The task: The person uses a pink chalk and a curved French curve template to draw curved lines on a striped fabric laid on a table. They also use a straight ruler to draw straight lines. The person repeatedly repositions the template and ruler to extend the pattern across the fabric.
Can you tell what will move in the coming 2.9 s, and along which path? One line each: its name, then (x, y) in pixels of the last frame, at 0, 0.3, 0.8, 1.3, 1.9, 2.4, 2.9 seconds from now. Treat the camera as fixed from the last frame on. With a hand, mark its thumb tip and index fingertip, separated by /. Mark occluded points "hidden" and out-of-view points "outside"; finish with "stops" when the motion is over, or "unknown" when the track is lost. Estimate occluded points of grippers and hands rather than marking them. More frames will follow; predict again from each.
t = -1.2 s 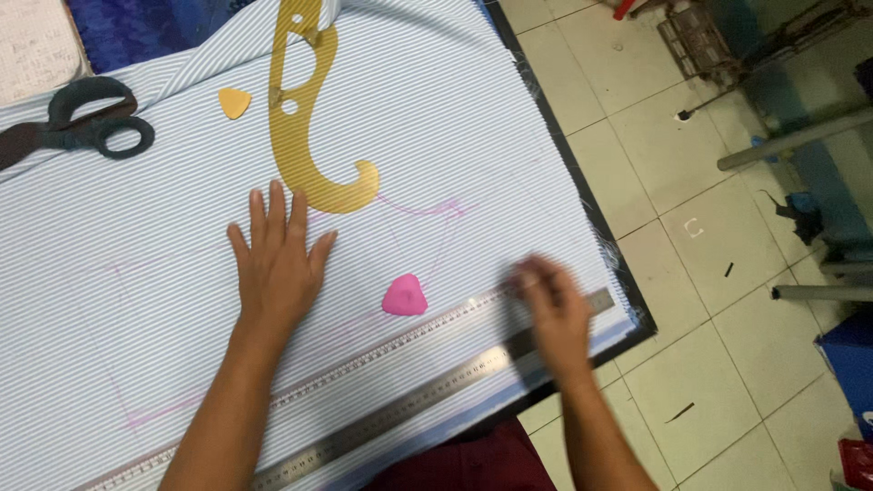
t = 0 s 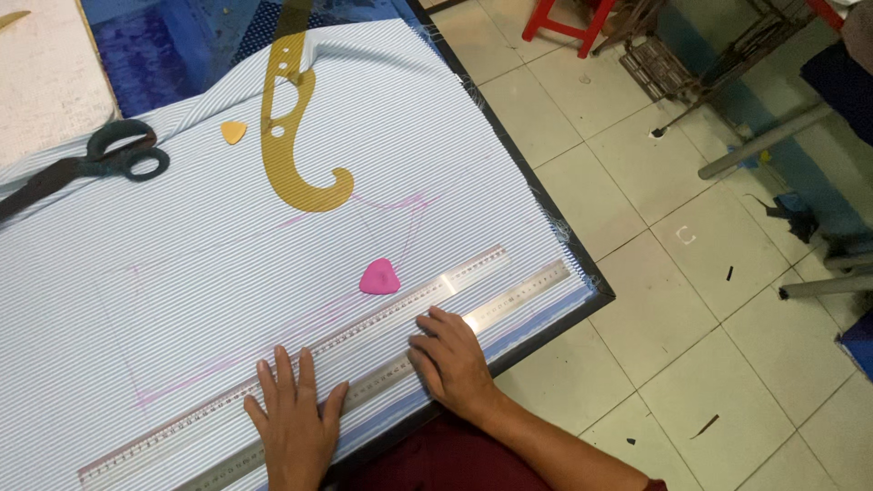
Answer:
long steel ruler: (368, 385) (368, 385) (368, 385) (368, 385) (287, 432) (335, 412) (287, 408)
left hand: (345, 390)/(303, 352) (366, 377)/(329, 337) (372, 344)/(358, 320) (368, 348)/(347, 331) (385, 396)/(364, 384) (339, 407)/(332, 412) (329, 331)/(324, 323)
right hand: (411, 352)/(412, 338) (438, 226)/(438, 210) (396, 270)/(393, 248) (379, 298)/(386, 274) (414, 362)/(417, 338) (427, 362)/(435, 349) (340, 380)/(347, 379)

